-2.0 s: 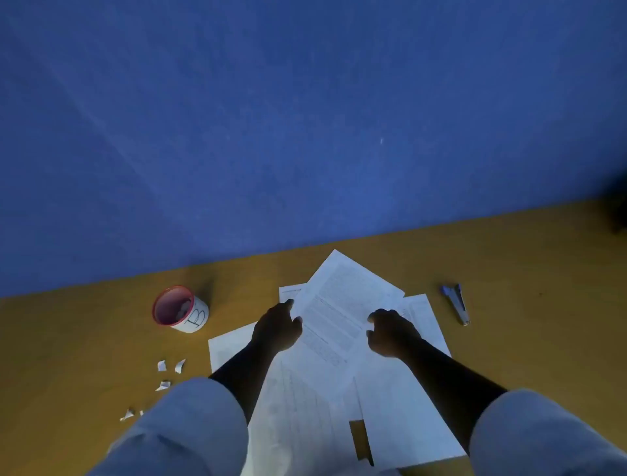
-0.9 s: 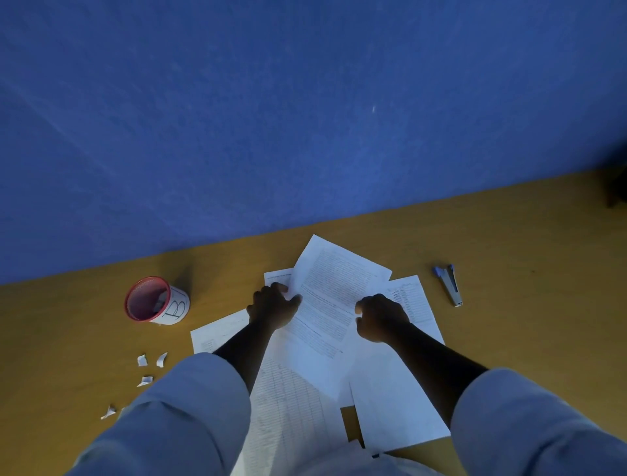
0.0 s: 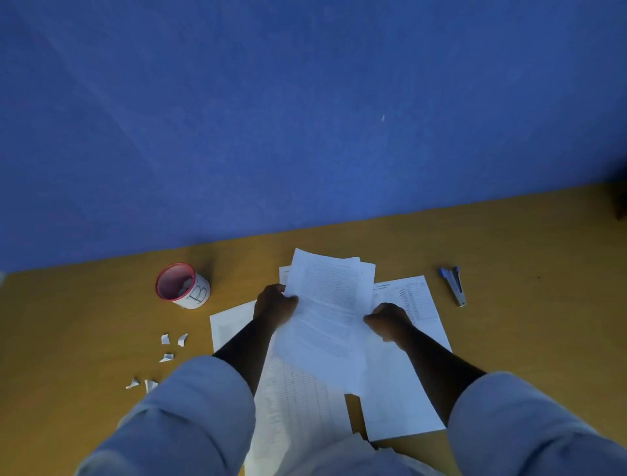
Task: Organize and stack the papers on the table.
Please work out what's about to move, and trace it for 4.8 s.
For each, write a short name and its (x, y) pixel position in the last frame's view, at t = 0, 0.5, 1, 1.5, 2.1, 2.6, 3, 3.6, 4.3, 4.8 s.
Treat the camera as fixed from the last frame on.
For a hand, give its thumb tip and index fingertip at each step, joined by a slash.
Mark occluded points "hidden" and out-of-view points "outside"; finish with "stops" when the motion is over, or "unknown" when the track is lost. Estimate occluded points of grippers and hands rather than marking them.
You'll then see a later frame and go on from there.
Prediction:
white sheet with printed paragraphs: (326, 316) (335, 313) (340, 329) (341, 331) (337, 336) (338, 337) (338, 331) (320, 328) (323, 334) (342, 323)
white sheet with grid tables: (297, 404) (297, 404) (297, 404) (297, 404) (297, 404) (279, 396) (272, 366) (261, 339) hidden hidden
left hand: (296, 295)/(290, 291) (298, 306)/(295, 305) (273, 351)/(251, 347) (286, 379)/(237, 367) (285, 375)/(234, 372) (283, 376)/(255, 373) (264, 353)/(262, 351) (273, 324)/(282, 330) (287, 328)/(288, 321) (259, 368)/(204, 383)
right hand: (370, 321)/(370, 328) (375, 316)/(380, 320) (381, 329)/(378, 325) (384, 340)/(381, 331) (377, 342)/(376, 335) (380, 342)/(378, 335) (379, 335)/(377, 329) (364, 323)/(360, 309) (364, 329)/(361, 320) (383, 327)/(381, 318)

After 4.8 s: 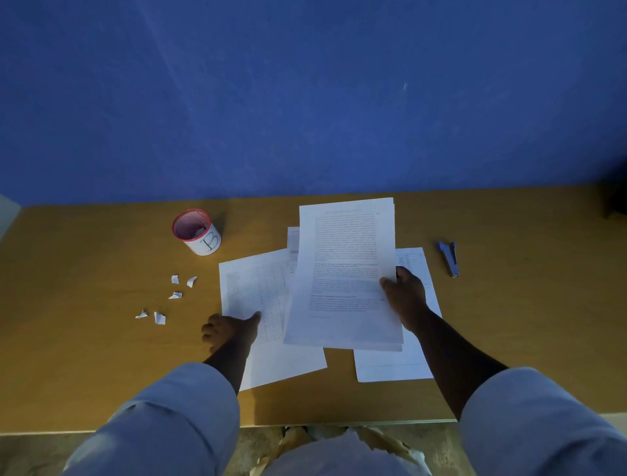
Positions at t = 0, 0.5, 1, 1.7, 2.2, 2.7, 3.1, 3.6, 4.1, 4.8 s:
white sheet with large faint table: (269, 312) (269, 312) (270, 303) (248, 242) (274, 241) (316, 264) (321, 272) (353, 262) (370, 269) (374, 270)
white sheet with short table and dark streak: (293, 241) (293, 241) (293, 241) (293, 241) (293, 241) (293, 241) (293, 241) (293, 241) (293, 241) (320, 269)
left hand: (263, 310)/(210, 319) (266, 315)/(206, 316) (241, 300)/(231, 302) (198, 244)/(192, 233) (226, 246)/(234, 245) (279, 255)/(271, 255) (295, 260)/(287, 254) (293, 272)/(284, 267) (321, 285)/(282, 274) (306, 278)/(292, 272)
right hand: (383, 278)/(382, 271) (381, 278)/(381, 272) (383, 281)/(381, 273) (385, 286)/(385, 276) (377, 280)/(369, 267) (360, 271)/(357, 261) (369, 249)/(354, 255) (387, 270)/(385, 260) (405, 274)/(405, 267) (408, 274)/(408, 268)

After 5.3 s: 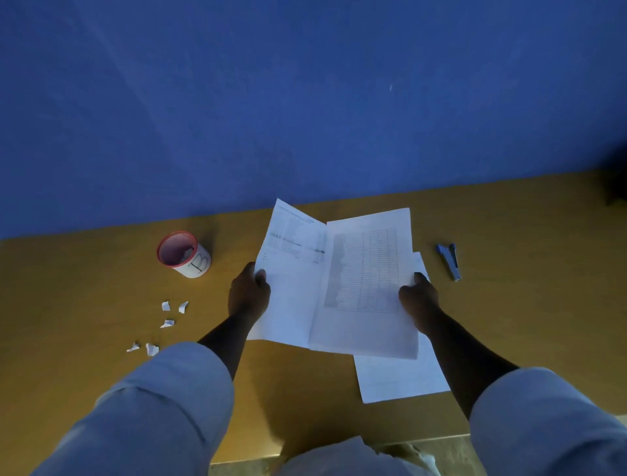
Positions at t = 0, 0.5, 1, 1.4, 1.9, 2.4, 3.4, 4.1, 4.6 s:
white sheet with large faint table: (366, 285) (359, 280) (367, 270) hidden hidden hidden hidden hidden hidden
white sheet with short table and dark streak: (292, 278) (276, 246) (298, 263) (315, 267) (320, 282) (322, 287) (331, 301) (331, 303) (319, 299)
white sheet with short table at top: (411, 365) (411, 365) (411, 365) (411, 365) (411, 365) (411, 365) (411, 365) (411, 365) (409, 273)
left hand: (260, 269)/(262, 266) (230, 246)/(230, 243) (256, 258)/(260, 254) (277, 258)/(278, 257) (290, 277)/(284, 263) (301, 281)/(297, 274) (314, 294)/(312, 284) (314, 295)/(312, 284) (294, 292)/(293, 283)
right hand: (405, 290)/(405, 279) (394, 287)/(395, 274) (379, 279)/(372, 267) (371, 287)/(356, 272) (367, 271)/(362, 269) (364, 280)/(359, 274) (401, 324)/(446, 318) (410, 324)/(437, 313) (433, 268)/(428, 258)

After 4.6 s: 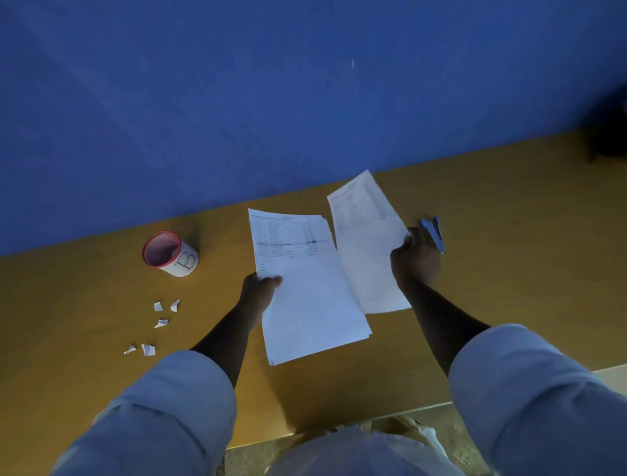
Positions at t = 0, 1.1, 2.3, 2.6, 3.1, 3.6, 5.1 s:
white sheet with short table and dark streak: (305, 284) (258, 271) (240, 213) (240, 208) hidden hidden hidden
white sheet with short table at top: (372, 245) (322, 248) (314, 246) (312, 230) (314, 244) (317, 249) (318, 250)
left hand: (280, 280)/(279, 272) (281, 273)/(282, 267) (287, 263)/(285, 253) (287, 251)/(283, 241) (294, 253)/(282, 235) (293, 259)/(284, 241) (293, 254)/(282, 233)
right hand: (413, 242)/(408, 233) (360, 242)/(357, 236) (336, 249)/(339, 234) (336, 240)/(341, 232) (336, 240)/(344, 222) (346, 257)/(353, 241) (354, 257)/(360, 239)

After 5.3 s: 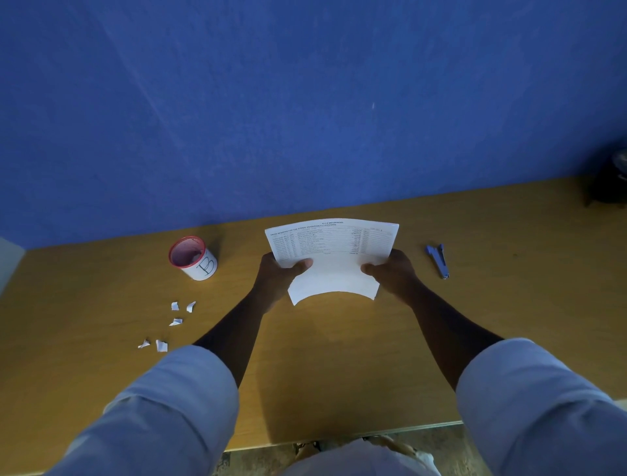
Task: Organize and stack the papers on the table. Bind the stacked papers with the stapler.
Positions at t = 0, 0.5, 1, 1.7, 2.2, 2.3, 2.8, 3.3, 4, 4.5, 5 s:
white sheet with short table at top: (333, 260) (333, 262) (333, 265) (341, 258) (341, 257) (341, 256) (338, 266) (344, 281) (341, 300) (345, 304) (345, 304)
small blue stapler: (438, 260) (438, 260) (438, 260) (438, 260) (438, 260) (438, 260) (438, 260) (438, 260) (438, 260) (436, 255) (405, 247)
left hand: (311, 262)/(303, 242) (310, 265)/(303, 246) (310, 257)/(305, 242) (317, 255)/(314, 243) (317, 258)/(312, 242) (318, 258)/(312, 242) (320, 250)/(316, 235) (331, 255)/(325, 247) (340, 273)/(337, 267) stops
right hand: (365, 270)/(371, 254) (365, 271)/(371, 255) (362, 273)/(369, 258) (370, 268)/(374, 252) (372, 264)/(378, 248) (372, 263)/(379, 248) (368, 276)/(377, 260) (382, 268)/(387, 258) (431, 258)/(441, 257) (434, 260)/(447, 256) (410, 240)/(407, 239)

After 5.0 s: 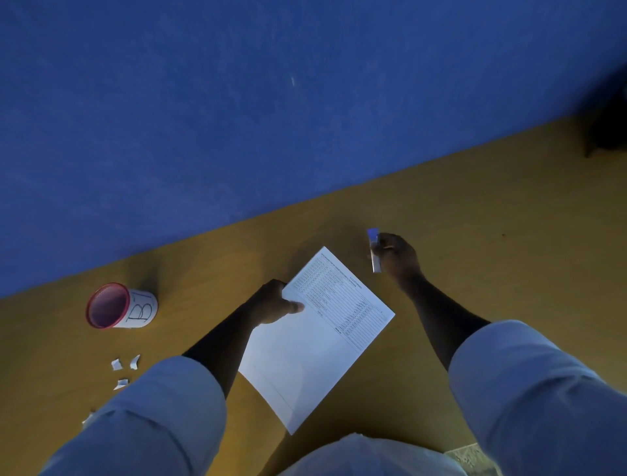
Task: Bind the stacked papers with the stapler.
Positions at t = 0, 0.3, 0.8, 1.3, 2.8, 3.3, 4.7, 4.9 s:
small blue stapler: (374, 250) (346, 251) (338, 258) (332, 260) (327, 262) (326, 256) (416, 251) (416, 253)
left hand: (303, 304)/(300, 292) (299, 304)/(295, 292) (297, 305)/(290, 296) (297, 306)/(287, 296) (319, 269)/(317, 263) (312, 282)/(312, 271) (306, 268)/(307, 271) (304, 268)/(305, 272)
right hand: (377, 244)/(373, 243) (338, 249)/(342, 258) (326, 270)/(325, 253) (319, 272)/(320, 260) (313, 270)/(315, 261) (314, 266)/(317, 259) (411, 256)/(426, 252) (413, 261)/(426, 255)

